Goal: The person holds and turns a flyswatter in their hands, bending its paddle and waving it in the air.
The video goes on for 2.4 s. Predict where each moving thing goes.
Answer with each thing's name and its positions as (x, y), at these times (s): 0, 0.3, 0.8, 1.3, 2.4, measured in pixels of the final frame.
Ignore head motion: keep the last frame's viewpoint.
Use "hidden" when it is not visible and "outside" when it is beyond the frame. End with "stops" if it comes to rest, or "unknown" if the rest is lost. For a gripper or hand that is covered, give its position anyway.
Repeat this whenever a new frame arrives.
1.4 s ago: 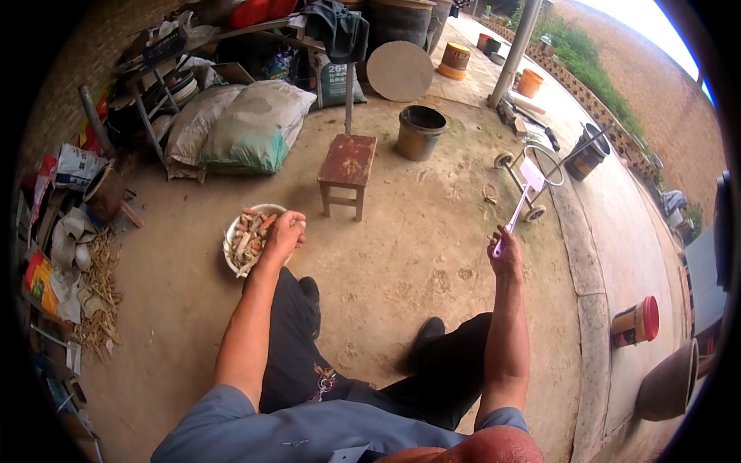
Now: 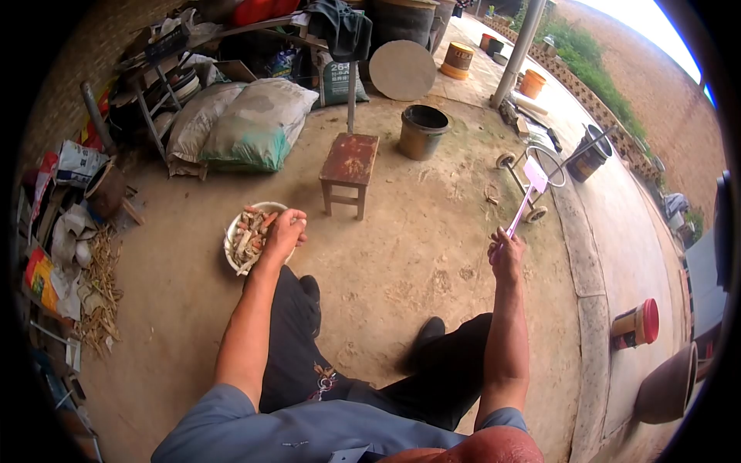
pink plastic flyswatter: (521, 205) (510, 215) (500, 226) (506, 202) (514, 200)

